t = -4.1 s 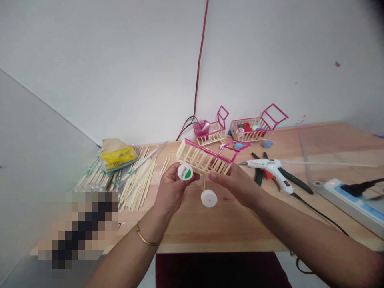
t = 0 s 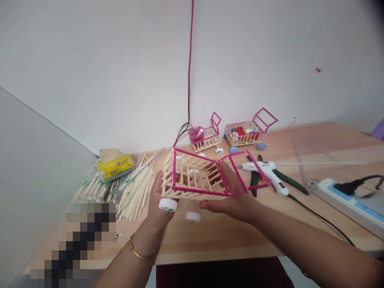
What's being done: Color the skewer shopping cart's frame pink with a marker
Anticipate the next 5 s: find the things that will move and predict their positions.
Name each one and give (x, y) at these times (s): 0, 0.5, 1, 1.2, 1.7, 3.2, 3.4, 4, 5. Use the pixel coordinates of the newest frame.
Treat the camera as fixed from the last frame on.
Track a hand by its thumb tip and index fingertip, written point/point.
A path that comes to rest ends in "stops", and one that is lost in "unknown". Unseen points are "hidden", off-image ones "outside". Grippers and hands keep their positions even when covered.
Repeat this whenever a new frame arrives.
left hand: (176, 183)/(175, 179) (183, 183)/(180, 176) (189, 185)/(179, 176) (187, 183)/(179, 181) (184, 179)/(177, 171) (189, 200)/(189, 169) (191, 199)/(191, 172) (191, 198)/(189, 168) (192, 196)/(186, 168)
right hand: (200, 202)/(206, 172) (200, 200)/(211, 171) (199, 199)/(207, 173) (199, 200)/(207, 173) (201, 194)/(205, 165) (205, 198)/(203, 169) (206, 198)/(202, 168) (205, 193)/(203, 164) unknown

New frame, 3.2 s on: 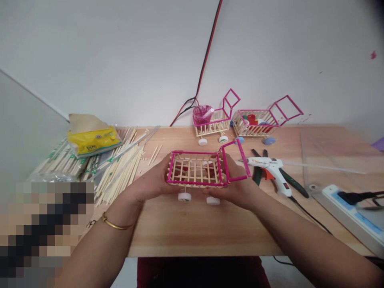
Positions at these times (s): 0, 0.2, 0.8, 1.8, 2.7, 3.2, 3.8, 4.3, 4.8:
left hand: (186, 193)/(188, 156) (188, 193)/(192, 161) (189, 192)/(188, 155) (189, 189)/(184, 154) (188, 188)/(189, 151) (190, 183)/(189, 154) stops

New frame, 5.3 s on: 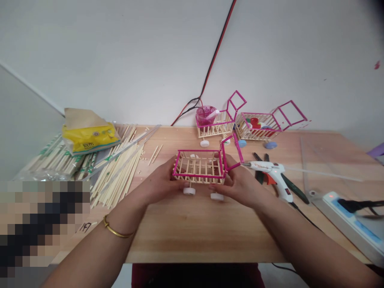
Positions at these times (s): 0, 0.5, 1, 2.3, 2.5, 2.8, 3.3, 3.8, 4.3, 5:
empty skewer shopping cart with pink rim and white wheels: (200, 166) (200, 166) (200, 166) (202, 165) (206, 163) (207, 161) (202, 164) stops
left hand: (192, 185)/(195, 160) (192, 184)/(193, 158) (192, 186)/(193, 158) (193, 186)/(193, 159) (193, 187)/(193, 157) (191, 181)/(194, 162) (195, 183)/(193, 166) (195, 183)/(193, 167) (194, 180)/(190, 171) (195, 177)/(191, 169)

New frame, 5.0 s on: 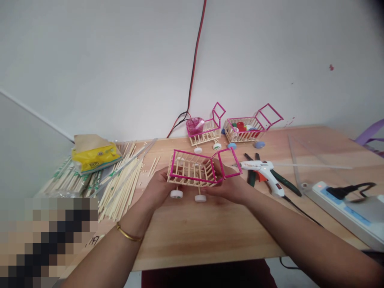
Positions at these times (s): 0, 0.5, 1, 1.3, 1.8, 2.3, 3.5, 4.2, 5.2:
empty skewer shopping cart with pink rim and white wheels: (193, 169) (192, 169) (193, 167) (191, 169) (188, 169) (187, 169) (187, 167) (183, 164) (170, 158)
left hand: (189, 181)/(186, 176) (187, 184)/(186, 177) (181, 183)/(181, 168) (181, 184)/(182, 170) (180, 186)/(183, 168) (175, 191)/(168, 157) (179, 190)/(175, 193) (177, 185)/(172, 188) (166, 178)/(162, 183)
right hand: (202, 191)/(201, 166) (202, 190)/(202, 166) (203, 187)/(203, 163) (202, 186)/(203, 167) (202, 188)/(203, 160) (204, 193)/(206, 159) (206, 195)/(208, 194) (201, 188)/(204, 189) (202, 185)/(196, 178)

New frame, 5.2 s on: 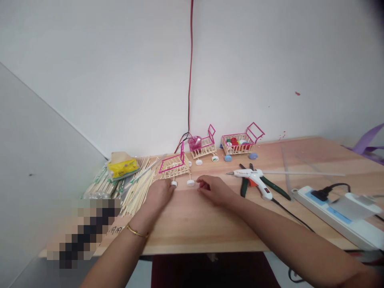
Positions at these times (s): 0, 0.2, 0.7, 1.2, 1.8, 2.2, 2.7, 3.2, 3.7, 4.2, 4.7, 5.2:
empty skewer shopping cart with pink rim and white wheels: (175, 166) (171, 164) (171, 157) (173, 152) stops
short wooden skewer piece: hidden hidden hidden hidden hidden hidden (165, 170) (166, 167) (165, 167) (165, 164) (168, 164) (179, 181)
left hand: (173, 184)/(170, 189) (170, 180)/(168, 184) (171, 171)/(168, 175) (171, 167)/(170, 169) (173, 166)/(173, 167) (166, 168)/(167, 170) (159, 172)/(157, 177) (162, 171)/(160, 173) (162, 170)/(160, 174) (164, 168)/(164, 173) (164, 170)/(164, 176) (170, 168)/(168, 171)
right hand: (201, 189)/(197, 184) (201, 190)/(197, 183) (202, 191)/(197, 184) (202, 191)/(197, 185) (202, 191)/(197, 184) (202, 192)/(197, 184) (202, 192)/(197, 185) (203, 192)/(198, 185) (202, 192)/(198, 188) (210, 167)/(210, 170) (236, 153)/(237, 157) (205, 142)/(204, 136)

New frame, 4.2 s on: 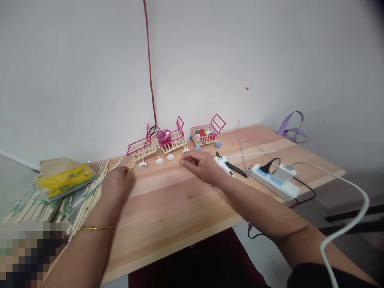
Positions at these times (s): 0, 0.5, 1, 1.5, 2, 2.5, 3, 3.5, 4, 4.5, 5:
white-handled pink paint marker brush: (166, 135) (166, 135) (166, 135) (166, 135) (168, 130) (170, 125) (169, 132) (163, 127) (161, 133) stops
short wooden skewer piece: (131, 166) (136, 165) (151, 182) stops
left hand: (130, 171)/(131, 176) (131, 174)/(132, 180) (138, 170)/(137, 174) (138, 158)/(123, 150) (142, 159)/(128, 151) (141, 157)/(130, 151) (142, 159)/(134, 149) stops
right hand: (182, 163)/(182, 165) (205, 145)/(206, 148) (175, 136)/(174, 130) (166, 136)/(166, 135) (168, 130)/(169, 130) (173, 126)/(174, 124) (172, 131)/(172, 131) (167, 126)/(169, 126) (164, 132)/(165, 132) (166, 132)/(167, 132) (165, 134)/(167, 135)

